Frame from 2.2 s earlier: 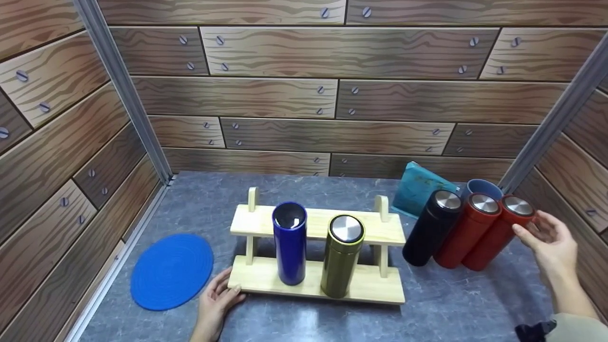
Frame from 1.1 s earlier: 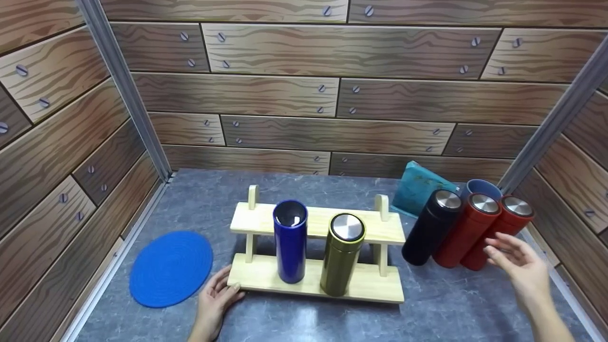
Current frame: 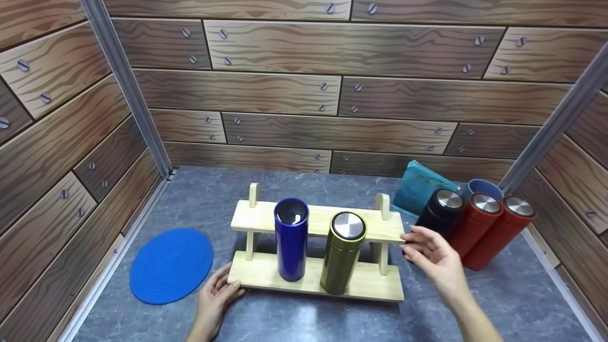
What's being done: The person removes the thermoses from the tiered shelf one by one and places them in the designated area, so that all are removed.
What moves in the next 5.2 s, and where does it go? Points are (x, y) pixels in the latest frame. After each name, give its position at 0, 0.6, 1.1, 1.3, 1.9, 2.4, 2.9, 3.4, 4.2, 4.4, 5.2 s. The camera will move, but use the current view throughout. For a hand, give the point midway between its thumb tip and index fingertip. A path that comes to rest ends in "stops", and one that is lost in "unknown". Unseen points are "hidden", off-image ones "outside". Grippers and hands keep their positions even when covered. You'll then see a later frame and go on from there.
olive gold thermos: (342, 253) (342, 253) (342, 253) (341, 253) (354, 254) (397, 251) (438, 254) stops
right hand: (416, 242) (378, 237) (357, 234) (355, 235) (368, 236) (415, 233) (459, 235) (460, 238) (456, 238) (457, 239) (473, 271)

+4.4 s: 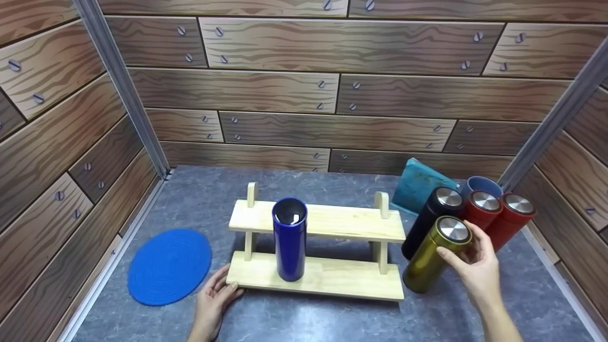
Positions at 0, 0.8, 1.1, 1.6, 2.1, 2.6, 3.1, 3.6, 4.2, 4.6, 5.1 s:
right hand: (457, 237) (473, 269) (463, 274) (431, 269) (400, 260) (376, 250) (349, 245) (329, 236) (311, 223) (302, 221) (301, 223)

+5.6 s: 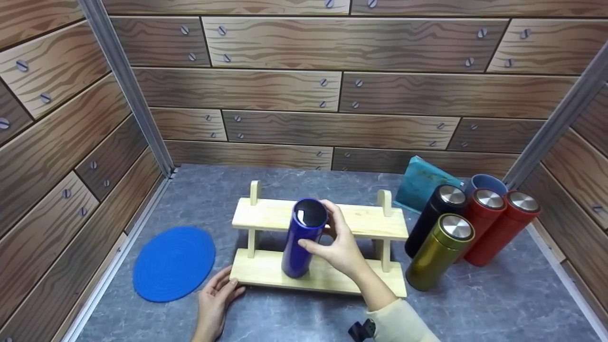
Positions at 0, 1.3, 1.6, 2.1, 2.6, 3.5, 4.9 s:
glossy blue thermos: (302, 238) (358, 259) (380, 265) (435, 277) (484, 284) (477, 260) hidden
right hand: (318, 224) (377, 245) (401, 251) (460, 264) (510, 270) (502, 246) unknown

